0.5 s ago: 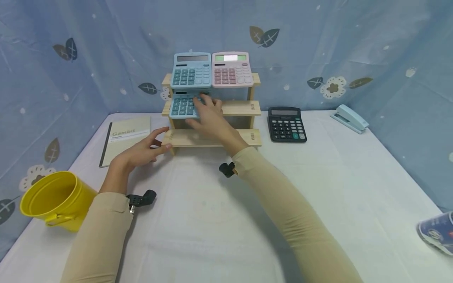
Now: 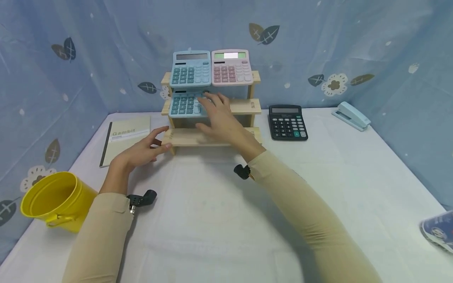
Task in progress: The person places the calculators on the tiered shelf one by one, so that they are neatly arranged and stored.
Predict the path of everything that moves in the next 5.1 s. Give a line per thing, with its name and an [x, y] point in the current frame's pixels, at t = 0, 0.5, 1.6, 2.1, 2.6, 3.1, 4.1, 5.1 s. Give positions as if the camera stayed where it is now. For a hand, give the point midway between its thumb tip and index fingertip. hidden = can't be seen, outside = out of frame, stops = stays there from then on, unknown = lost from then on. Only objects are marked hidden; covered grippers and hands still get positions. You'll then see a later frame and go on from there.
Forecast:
right hand: [197, 111] [221, 116] [266, 113] [275, 110] [276, 113] [277, 115] [282, 119] [289, 109]

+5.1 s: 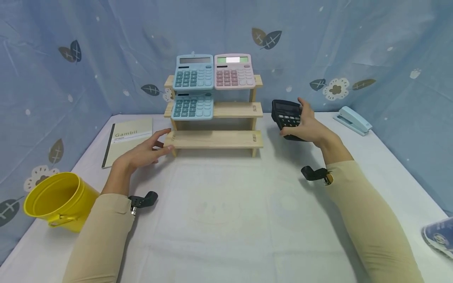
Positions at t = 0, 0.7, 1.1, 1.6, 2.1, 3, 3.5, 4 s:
black calculator: [290, 119] [280, 116] [266, 119] [250, 119] [242, 116] [236, 113] [235, 109] [234, 107]
right hand: [290, 112] [283, 111] [267, 116] [253, 119] [242, 119] [231, 119] [232, 114] [228, 110]

